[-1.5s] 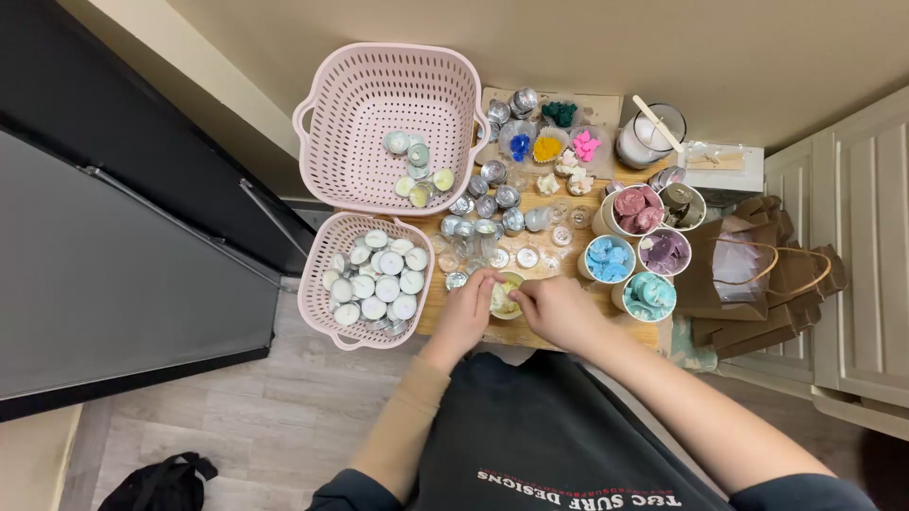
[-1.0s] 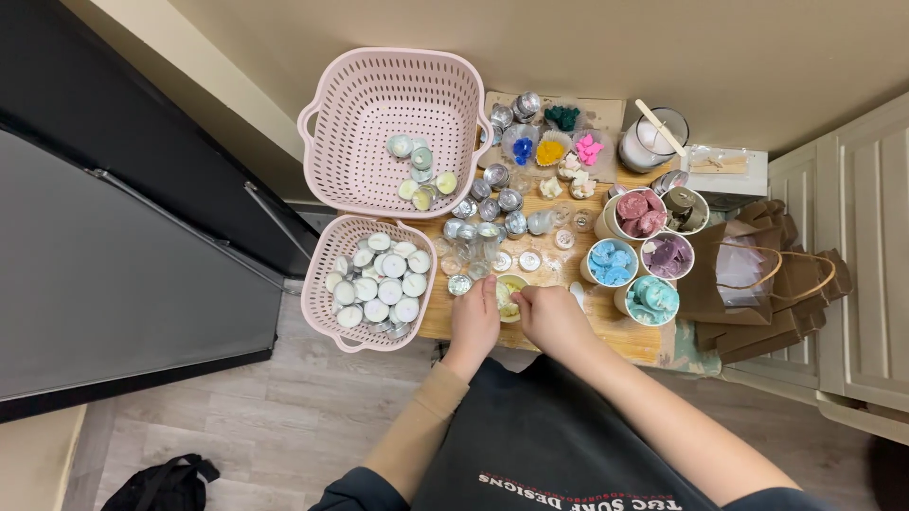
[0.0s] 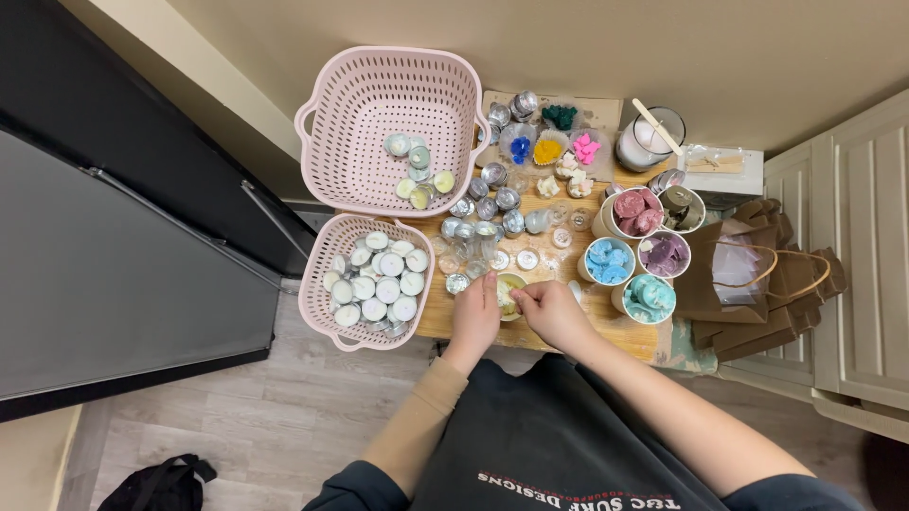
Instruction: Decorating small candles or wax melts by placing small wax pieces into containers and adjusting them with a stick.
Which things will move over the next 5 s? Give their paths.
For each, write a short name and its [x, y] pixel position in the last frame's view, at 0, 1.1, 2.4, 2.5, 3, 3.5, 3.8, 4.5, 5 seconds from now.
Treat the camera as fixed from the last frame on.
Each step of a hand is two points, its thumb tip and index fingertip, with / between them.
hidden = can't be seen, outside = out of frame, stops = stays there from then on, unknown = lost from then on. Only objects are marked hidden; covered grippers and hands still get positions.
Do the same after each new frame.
small wooden stick: [508, 291] [517, 294] [523, 291] [526, 292] [532, 290] [545, 280] [539, 295] [516, 310] [516, 308]
left hand: [493, 272]/[498, 290] [496, 285]/[504, 287] [503, 317]/[495, 287] [506, 318]/[497, 287] [508, 319]/[498, 288] [510, 318]/[504, 283] [510, 316]/[503, 285] [513, 319]/[512, 294] [524, 310]/[513, 294]
right hand: [513, 294]/[522, 310] [535, 307]/[526, 303] [540, 311]/[528, 294] [543, 311]/[533, 291] [547, 308]/[540, 291] [545, 278]/[539, 283] [534, 298]/[535, 296] [519, 316]/[520, 316] [517, 310]/[519, 312]

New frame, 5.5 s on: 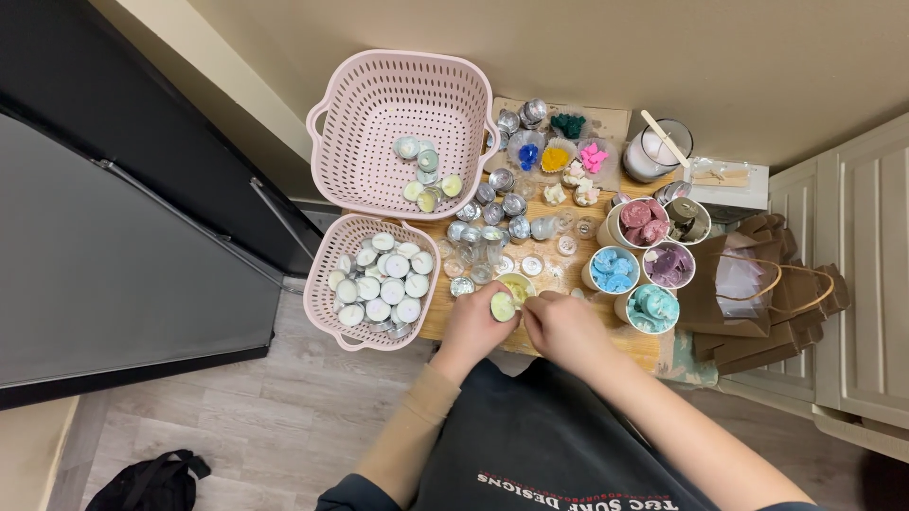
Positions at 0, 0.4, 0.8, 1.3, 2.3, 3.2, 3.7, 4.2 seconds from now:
small wooden stick: [520, 307] [521, 301] [523, 295] [525, 288] [524, 291] hidden hidden hidden
left hand: [520, 311]/[508, 298] [523, 312]/[514, 298] [524, 305]/[519, 295] [526, 311]/[525, 298] [523, 306]/[531, 298] [518, 310]/[514, 309] [516, 311]/[507, 307] [506, 291]/[502, 288]
right hand: [525, 313]/[532, 316] [526, 318]/[533, 317] [530, 313]/[536, 312] [538, 313]/[533, 299] [539, 318]/[539, 297] [548, 312]/[539, 291] [545, 305]/[537, 298] [520, 284]/[528, 283]

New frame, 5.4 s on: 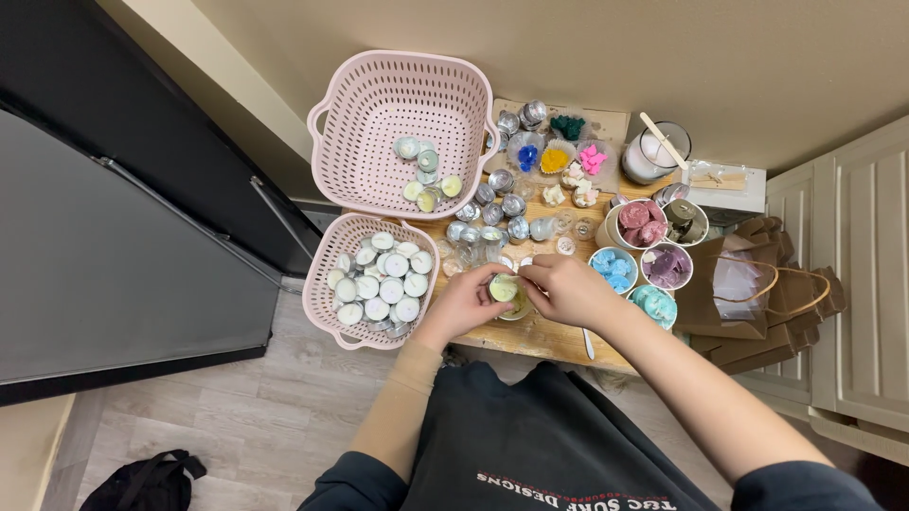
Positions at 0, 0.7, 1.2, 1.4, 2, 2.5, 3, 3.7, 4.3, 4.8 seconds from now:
left hand: [512, 308]/[511, 275] [510, 292]/[504, 262] [512, 293]/[507, 262] [514, 299]/[510, 268] [515, 304]/[520, 272] [516, 309]/[515, 269] [508, 299]/[497, 267] [514, 299]/[501, 275] [520, 295]/[513, 284] [506, 275]/[521, 272]
right hand: [523, 286]/[524, 279] [522, 283]/[530, 278] [524, 285]/[531, 280] [527, 286]/[531, 284] [529, 283]/[531, 283] [529, 286]/[529, 282] [530, 289]/[533, 287] [524, 296]/[530, 296] [520, 298]/[526, 304] [531, 288]/[541, 294]

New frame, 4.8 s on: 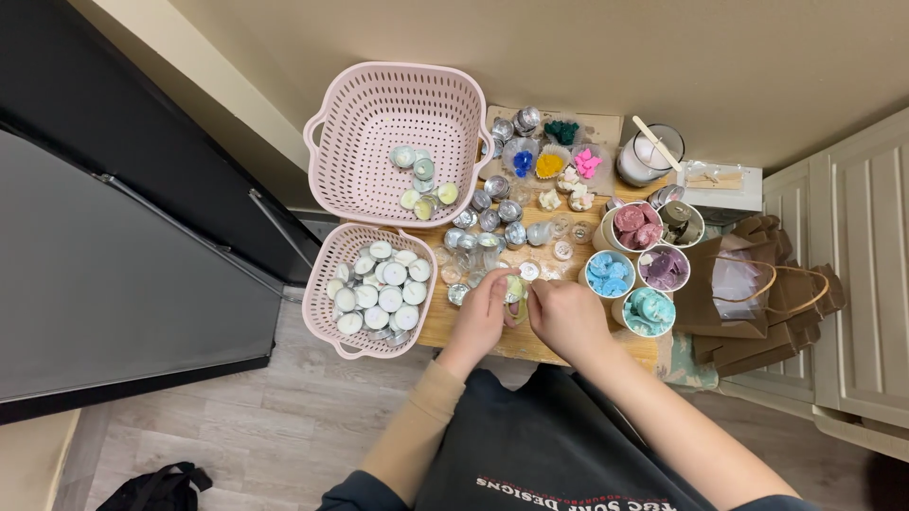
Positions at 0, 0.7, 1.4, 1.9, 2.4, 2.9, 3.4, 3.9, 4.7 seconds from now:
small wooden stick: [518, 289] [517, 279] [522, 293] [514, 290] [523, 288] [528, 292] [529, 310] [546, 302] [550, 314]
metal tealight tin with yellow wax: [513, 288] [513, 292] [505, 295] [507, 298] [499, 293] [494, 290] [489, 296] [455, 285] [465, 293]
left hand: [505, 279]/[519, 276] [508, 280]/[517, 275] [515, 314]/[507, 276] [514, 316]/[514, 278] [503, 311]/[505, 276] [500, 309]/[497, 274] [502, 311]/[489, 277] [466, 294]/[445, 266] [465, 295]/[452, 264]
right hand: [529, 291]/[539, 297] [523, 285]/[525, 286] [530, 302]/[530, 291] [521, 300]/[518, 291] [532, 302]/[532, 292] [538, 301]/[538, 292] [542, 321]/[538, 309] [559, 306]/[557, 305] [569, 308]/[556, 313]

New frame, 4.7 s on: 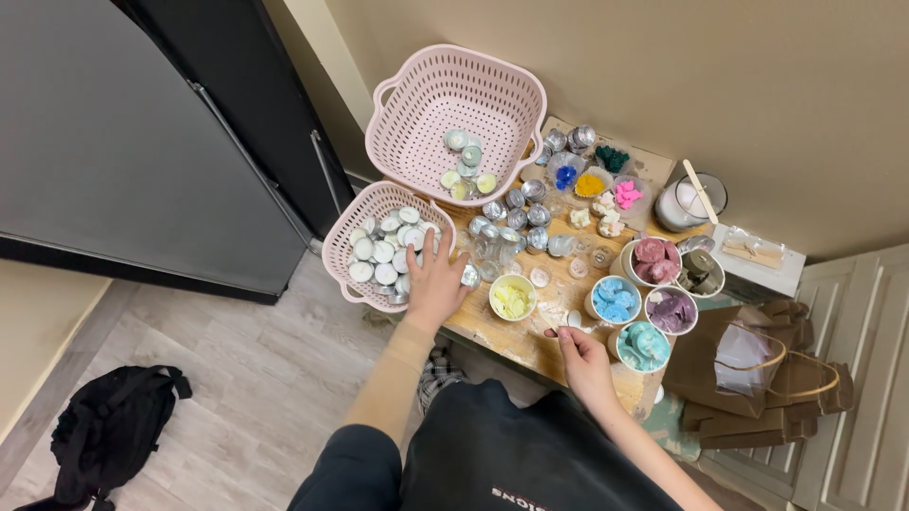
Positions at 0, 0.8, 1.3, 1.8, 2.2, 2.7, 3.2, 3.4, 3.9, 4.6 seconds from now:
small wooden stick: [543, 334] [547, 312] [552, 310] [549, 295] [548, 289] [550, 297] [541, 304] [540, 305] [539, 305] [538, 313]
metal tealight tin with yellow wax: [450, 179] [450, 179] [485, 208] [524, 240] [532, 280] [532, 296] stops
left hand: [468, 291]/[465, 258] [472, 207]/[458, 191] [475, 217]/[466, 195] [534, 275]/[530, 246] [535, 306]/[541, 280] [537, 320]/[537, 288] [540, 321]/[537, 298] stops
right hand: [562, 333]/[548, 335] [564, 313]/[550, 317] [570, 310]/[558, 313] [563, 296]/[552, 305] [556, 298]/[548, 308] [558, 309]/[551, 309] [552, 311]/[557, 312] [551, 313]/[556, 315] [540, 316]/[539, 315] [541, 324]/[553, 334]

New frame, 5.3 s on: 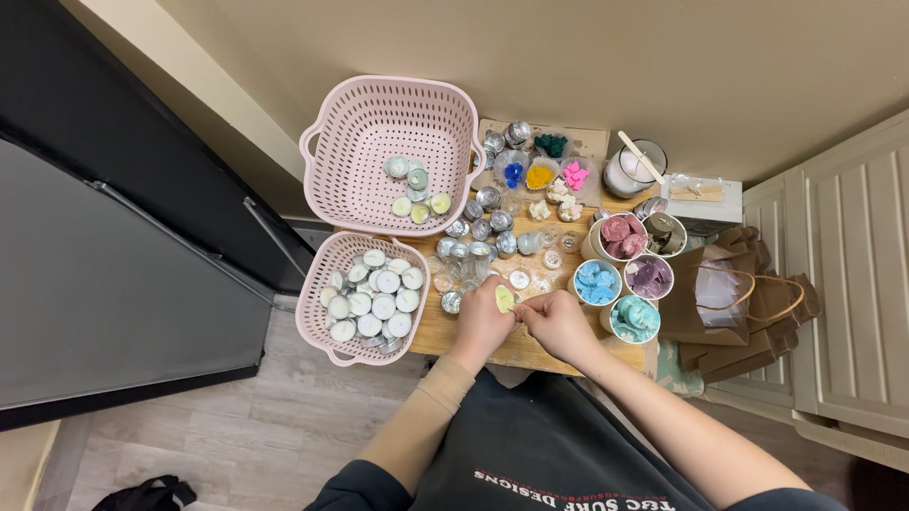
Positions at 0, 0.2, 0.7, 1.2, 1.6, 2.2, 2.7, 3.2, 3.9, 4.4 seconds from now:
left hand: [523, 306]/[509, 291] [523, 307]/[505, 293] [522, 312]/[511, 300] [523, 313]/[512, 300] [522, 312]/[511, 298] [519, 313]/[520, 301] [526, 315]/[522, 295] [504, 316]/[522, 290] stops

